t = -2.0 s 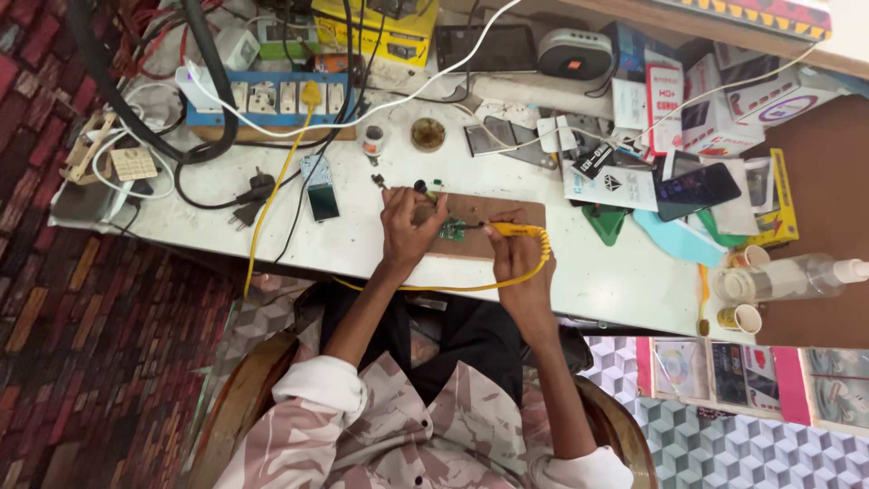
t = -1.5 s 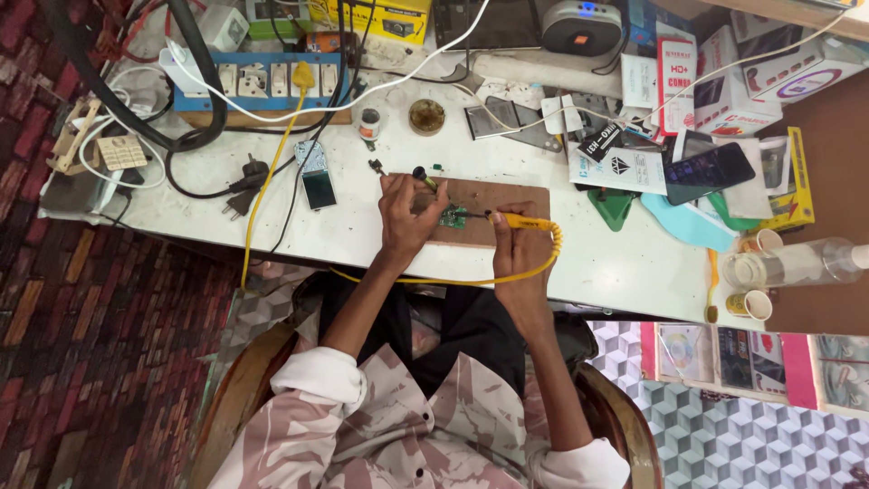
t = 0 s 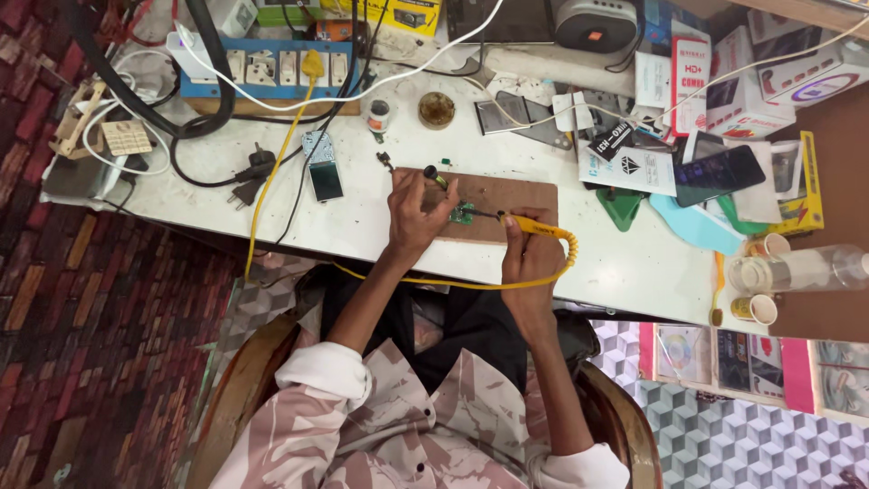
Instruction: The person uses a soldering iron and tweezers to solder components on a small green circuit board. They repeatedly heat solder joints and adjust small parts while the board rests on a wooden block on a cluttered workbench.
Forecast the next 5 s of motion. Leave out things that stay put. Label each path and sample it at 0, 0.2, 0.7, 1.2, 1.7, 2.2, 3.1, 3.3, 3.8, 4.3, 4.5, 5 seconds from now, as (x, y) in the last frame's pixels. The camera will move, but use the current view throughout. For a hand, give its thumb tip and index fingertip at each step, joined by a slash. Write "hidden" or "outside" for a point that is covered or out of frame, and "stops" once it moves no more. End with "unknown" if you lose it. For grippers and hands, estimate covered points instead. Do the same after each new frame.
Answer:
yellow soldering iron: (527, 224) (526, 225) (529, 246) (528, 231) (532, 236) (550, 238) (547, 235) (540, 256) (565, 271) (518, 278) (500, 277) (490, 284)
left hand: (453, 182)/(437, 185) (453, 182)/(436, 183) (454, 179)/(437, 182) (453, 179)/(437, 180) (452, 180)/(436, 184) (448, 185)/(431, 188) (449, 188)/(431, 193) (447, 184)/(429, 191) (451, 183)/(440, 180) (453, 184)/(456, 173) (447, 182)/(453, 173) (439, 177)/(447, 168)
right hand: (511, 217)/(515, 219) (506, 219)/(519, 224) (521, 225)/(525, 250) (509, 215)/(519, 236) (519, 228)/(524, 231) (577, 225)/(561, 245) (572, 234)/(548, 234) (566, 268)/(550, 251) (568, 273)/(572, 261) (509, 277)/(525, 264) (495, 281)/(502, 265) (485, 282)/(494, 267)

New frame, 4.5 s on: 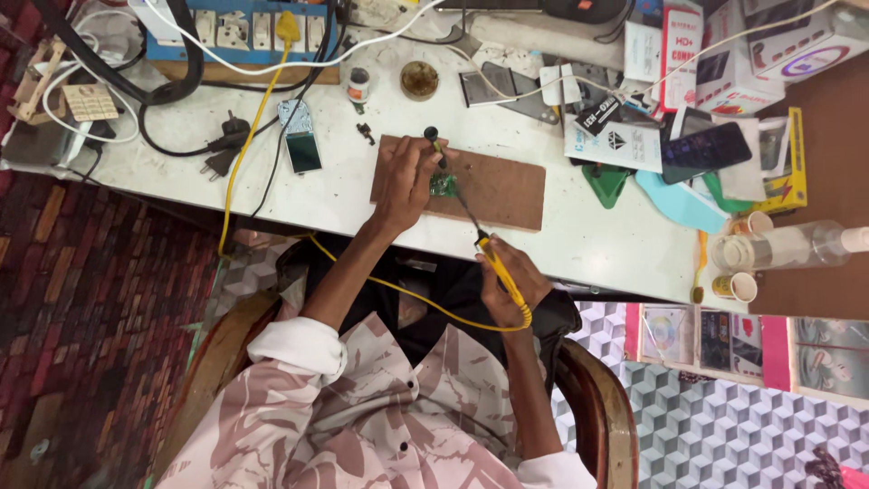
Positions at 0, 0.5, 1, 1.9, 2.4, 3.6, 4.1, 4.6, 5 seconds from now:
yellow soldering iron: (490, 253) (480, 259) (483, 254) (483, 258) (487, 253) (502, 213) (496, 147) (503, 180) (505, 167)
right hand: (485, 256)/(492, 240) (475, 257)/(483, 242) (478, 253)/(485, 239) (480, 259)/(486, 245) (481, 253)/(489, 239) (485, 212)/(494, 202) (469, 145)/(491, 140) (499, 165)/(504, 178) (492, 159)/(501, 164)

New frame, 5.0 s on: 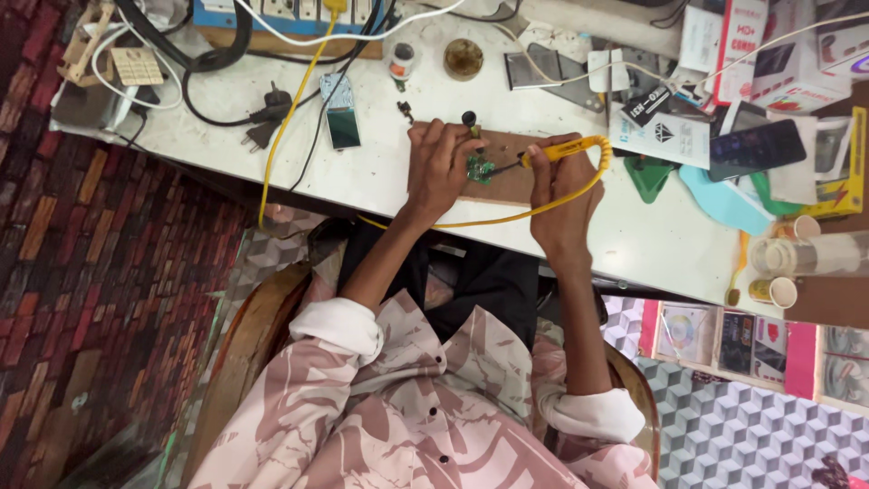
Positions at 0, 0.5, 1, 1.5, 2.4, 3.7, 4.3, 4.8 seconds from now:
yellow soldering iron: (546, 153) (535, 210) (539, 205) (547, 194) (551, 177) (552, 193) (553, 190) (555, 209)
left hand: (468, 142)/(473, 141) (475, 139)/(474, 135) (475, 142)/(460, 139) (477, 141)/(462, 141) (489, 140)/(472, 140) stops
right hand: (534, 145)/(541, 150) (527, 211)/(532, 204) (533, 201)/(537, 196) (538, 182)/(542, 188) (537, 171)/(548, 174) (538, 189)/(549, 185) (543, 182)/(546, 185) (542, 203)/(548, 200)

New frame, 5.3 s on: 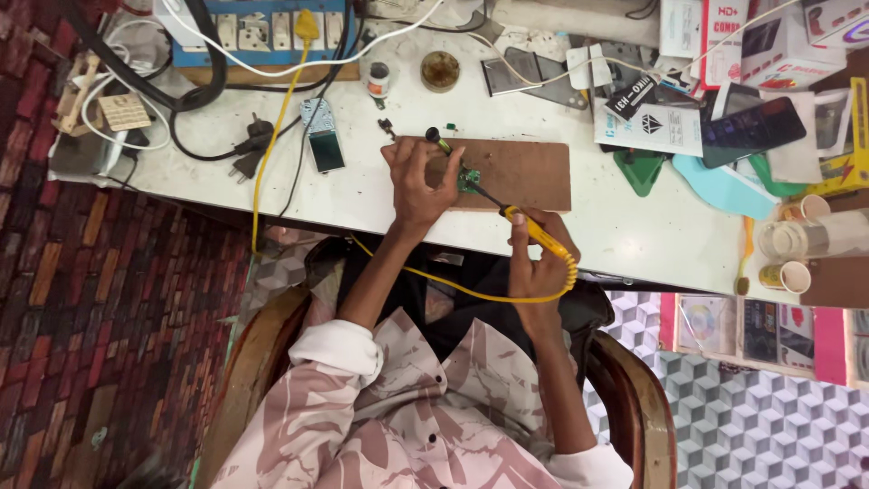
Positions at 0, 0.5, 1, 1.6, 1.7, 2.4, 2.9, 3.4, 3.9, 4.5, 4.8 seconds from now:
yellow soldering iron: (524, 223) (505, 242) (525, 241) (587, 238) (591, 215) (497, 112) (489, 102) (580, 161) (577, 176) (569, 182) (568, 180)
right hand: (520, 216)/(519, 214) (493, 235)/(500, 216) (531, 230)/(525, 225) (599, 252)/(598, 228) (604, 222)/(597, 206) (488, 116)/(490, 99) (481, 105)/(480, 87) (608, 166)/(581, 155) (603, 162)/(584, 170) (594, 170)/(571, 183) (592, 169)/(571, 184)

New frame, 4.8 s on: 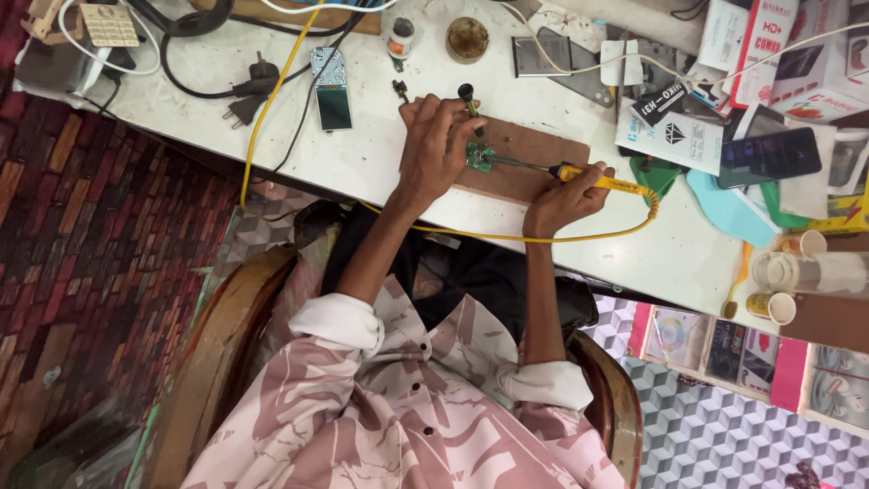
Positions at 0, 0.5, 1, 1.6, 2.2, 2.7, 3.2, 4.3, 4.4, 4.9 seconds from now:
yellow soldering iron: (577, 174) (553, 163) (489, 230) (500, 232) (516, 211) (514, 205) (515, 228) (544, 231) (548, 228) (544, 218)
right hand: (604, 167)/(579, 179) (560, 148)/(552, 164) (484, 238)/(477, 211) (485, 241)/(488, 211) (514, 195)/(504, 195) (500, 194)/(502, 183) (499, 236)/(512, 208) (541, 223)/(544, 217) (549, 220)/(551, 214) (535, 201)/(540, 199)

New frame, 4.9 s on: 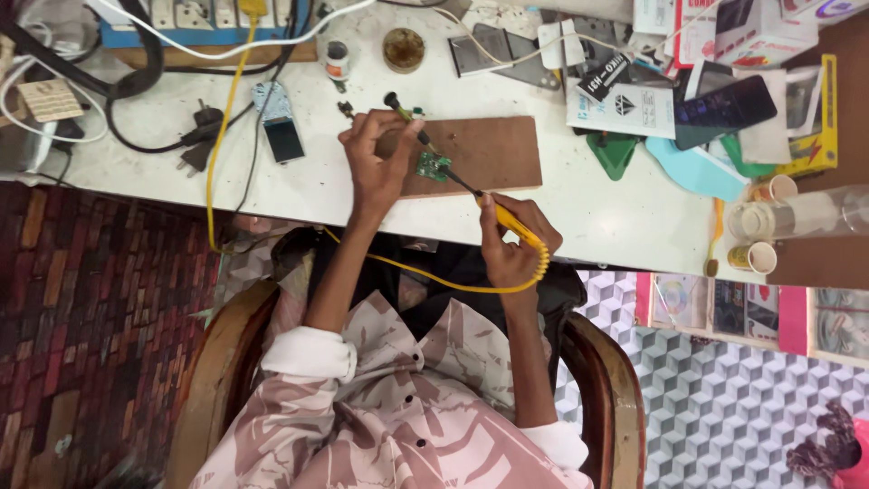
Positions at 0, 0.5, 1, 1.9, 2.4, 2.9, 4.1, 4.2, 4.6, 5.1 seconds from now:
yellow soldering iron: (500, 213) (502, 203) (494, 209) (490, 210) (490, 204) (493, 189) (492, 191) (487, 192) (495, 190) (496, 193)
black and green precision screwdriver: (410, 121) (374, 123) (388, 114) (425, 120) (407, 124) (410, 123) (409, 118) (388, 104) (387, 103) (393, 160)
left hand: (421, 123)/(408, 121) (380, 123)/(380, 118) (385, 111)/(393, 103) (426, 126)/(431, 120) (417, 127)/(413, 129) (421, 128)/(412, 129) (409, 115)/(407, 114) (388, 103)/(390, 101) (389, 104)/(400, 88) (366, 185)/(386, 169)
right hand: (488, 198)/(493, 195) (490, 190)/(497, 185) (479, 194)/(486, 189) (475, 196)/(483, 191) (476, 190)/(484, 188) (474, 170)/(486, 180) (476, 175)/(482, 190) stops

